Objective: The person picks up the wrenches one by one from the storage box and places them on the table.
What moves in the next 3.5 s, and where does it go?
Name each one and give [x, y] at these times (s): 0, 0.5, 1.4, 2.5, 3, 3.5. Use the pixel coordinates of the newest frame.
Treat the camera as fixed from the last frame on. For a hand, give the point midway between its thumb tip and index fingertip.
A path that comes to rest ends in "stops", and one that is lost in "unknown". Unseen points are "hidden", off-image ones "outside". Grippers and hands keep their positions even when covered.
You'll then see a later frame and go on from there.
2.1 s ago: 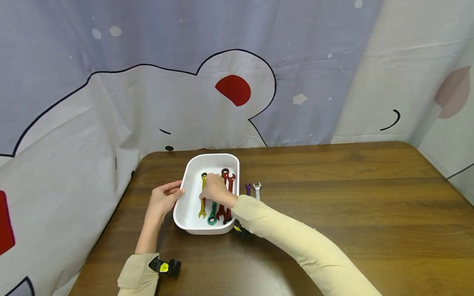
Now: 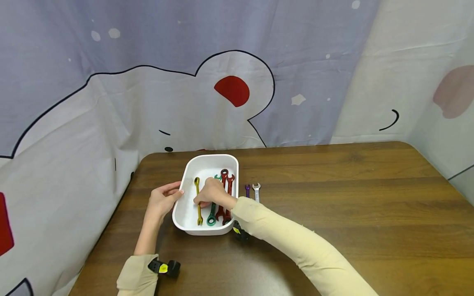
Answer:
yellow wrench: [199, 201] [198, 201] [197, 203] [202, 197] [205, 195] [212, 193]
right hand: [198, 198] [199, 200] [197, 201] [200, 196] [203, 193] [209, 192]

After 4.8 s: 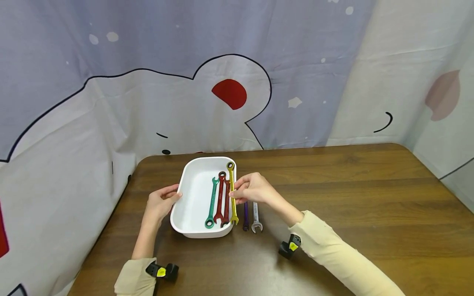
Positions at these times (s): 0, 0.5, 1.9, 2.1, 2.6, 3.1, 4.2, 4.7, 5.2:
yellow wrench: [233, 193] [243, 195] [263, 206] [264, 207] stops
right hand: [230, 192] [240, 194] [260, 204] stops

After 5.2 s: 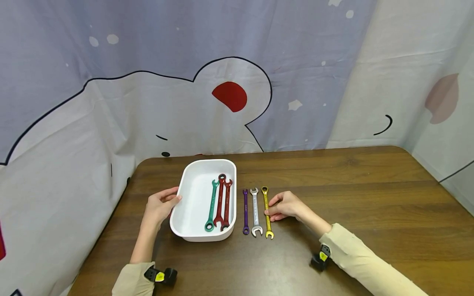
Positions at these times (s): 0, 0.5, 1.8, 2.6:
right hand: [264, 209] [264, 209] [256, 194] unknown

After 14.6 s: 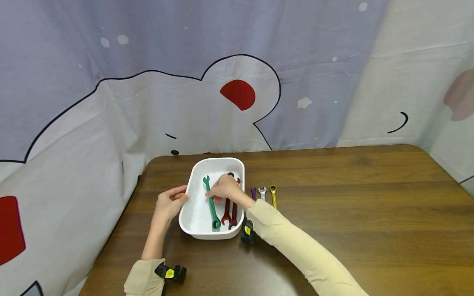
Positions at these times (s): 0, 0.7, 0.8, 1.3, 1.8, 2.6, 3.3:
green wrench: [211, 201] [213, 201] [214, 200] [218, 197] [223, 195] [235, 189] hidden
right hand: [208, 196] [209, 193] [209, 193] [213, 189] [218, 187] [231, 181] unknown

